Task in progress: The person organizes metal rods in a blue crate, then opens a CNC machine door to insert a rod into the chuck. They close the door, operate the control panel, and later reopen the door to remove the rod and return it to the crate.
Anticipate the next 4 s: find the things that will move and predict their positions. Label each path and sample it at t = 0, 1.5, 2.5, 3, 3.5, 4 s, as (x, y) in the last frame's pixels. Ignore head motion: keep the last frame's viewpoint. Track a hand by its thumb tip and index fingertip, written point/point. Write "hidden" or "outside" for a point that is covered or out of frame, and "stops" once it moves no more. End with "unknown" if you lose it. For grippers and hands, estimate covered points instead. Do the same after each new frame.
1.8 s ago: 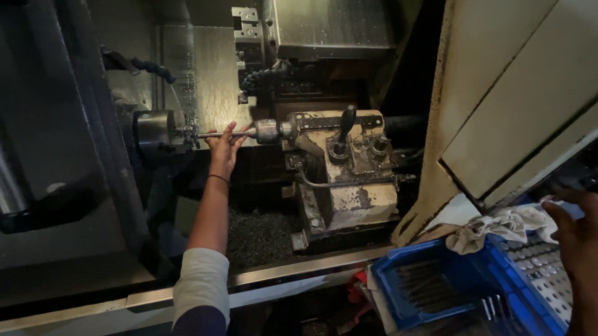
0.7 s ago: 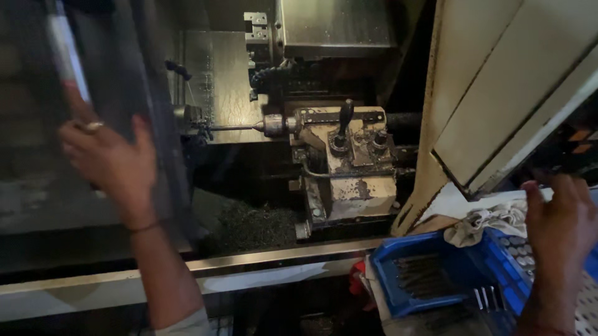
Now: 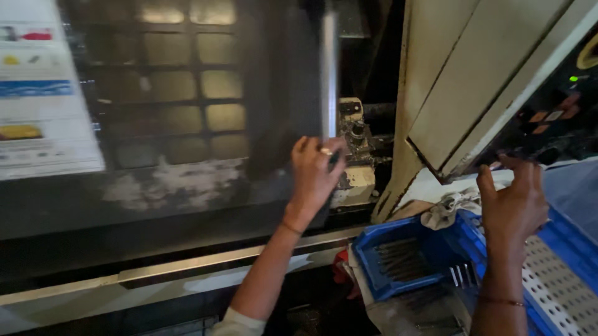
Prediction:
dark sliding machine door with window: (178, 121) (276, 142) stops
slim metal rod: hidden (447, 331) (548, 248) (538, 244) hidden hidden
T-shaped metal tool: hidden hidden (448, 331) (448, 331) (441, 335) outside
left hand: (341, 157)/(342, 145) outside/(434, 328) (526, 258)/(525, 251) (508, 250)/(499, 249) (474, 328)/(484, 322) (412, 335)/(412, 328)
right hand: (485, 170)/(503, 168) outside/(463, 333) (570, 239)/(573, 236) (545, 236)/(557, 236) (563, 245)/(560, 236) outside/(439, 328)

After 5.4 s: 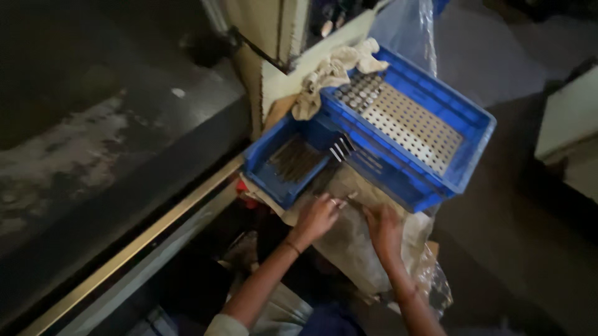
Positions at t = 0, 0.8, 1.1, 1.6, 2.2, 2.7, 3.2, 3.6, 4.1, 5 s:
off-white cloth rag: (335, 73) (333, 70) (334, 71) (283, 148) (290, 196) (270, 174) (286, 178) (315, 158) (335, 115) (254, 133)
left hand: (336, 213)/(336, 205) (318, 173)/(310, 157) (318, 172)/(310, 159) (305, 165)/(303, 151) (308, 214)/(300, 185) (282, 170)/(283, 137) (327, 194)/(312, 146) (288, 335)/outside outside (278, 180)/(265, 153)
right hand: (364, 212)/(371, 211) (317, 70)/(324, 57) (331, 69)/(332, 70) (352, 141)/(345, 136) (289, 175)/(283, 154) (279, 172)/(280, 150) (307, 161)/(304, 136) (326, 135)/(310, 116) (369, 82)/(334, 68) (270, 110)/(261, 104)

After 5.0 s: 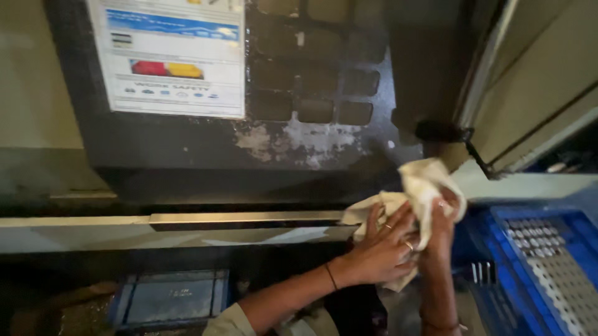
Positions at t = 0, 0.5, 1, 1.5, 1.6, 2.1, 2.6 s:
off-white cloth rag: (411, 210) (386, 213) (509, 202) (503, 198) (503, 200) (518, 198) (518, 198)
left hand: (411, 261)/(414, 232) (389, 177)/(383, 176) (410, 121)/(413, 90) (394, 107)/(399, 74) stops
right hand: (438, 203)/(431, 193) (386, 235)/(415, 198) (495, 206)/(541, 198) (473, 200)/(493, 191) (474, 206)/(489, 199) (449, 127)/(486, 97) (451, 100)/(459, 102)

